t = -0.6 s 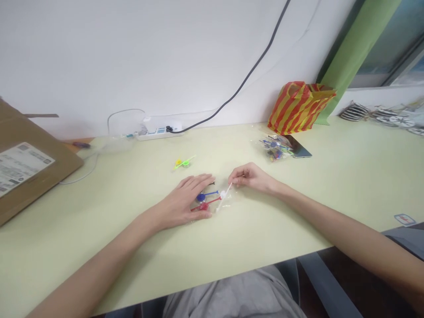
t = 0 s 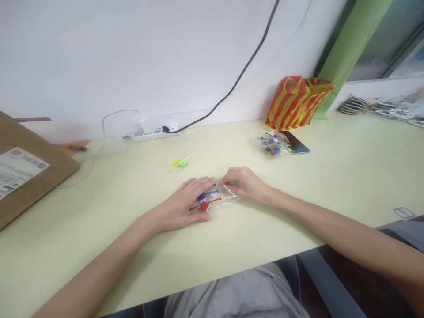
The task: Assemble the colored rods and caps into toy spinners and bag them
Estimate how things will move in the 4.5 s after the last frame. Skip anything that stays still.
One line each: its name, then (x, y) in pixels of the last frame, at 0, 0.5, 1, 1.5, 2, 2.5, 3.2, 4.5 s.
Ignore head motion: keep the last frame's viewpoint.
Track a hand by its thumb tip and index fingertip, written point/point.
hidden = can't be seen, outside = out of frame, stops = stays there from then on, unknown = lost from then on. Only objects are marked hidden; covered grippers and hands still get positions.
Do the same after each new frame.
green toy spinner: (183, 164) (183, 164) (179, 165) (216, 154) (225, 180) (214, 191) (212, 196) (204, 193)
clear plastic bag with red and blue spinners: (213, 198) (209, 195) (210, 197) (207, 196) (204, 193) (207, 194) (210, 197) (205, 196)
left hand: (212, 219)/(218, 182) (208, 212)/(216, 183) (209, 217)/(220, 197) (208, 213)/(216, 196) (205, 205)/(209, 179) (207, 208)/(211, 178) (212, 213)/(219, 185) (209, 211)/(211, 178)
right hand: (223, 186)/(220, 189) (240, 171)/(232, 173) (193, 158)/(190, 156) (229, 154)/(233, 160) (234, 166)/(233, 170) (224, 182)/(224, 186) (222, 186)/(221, 188) (224, 182)/(214, 159)

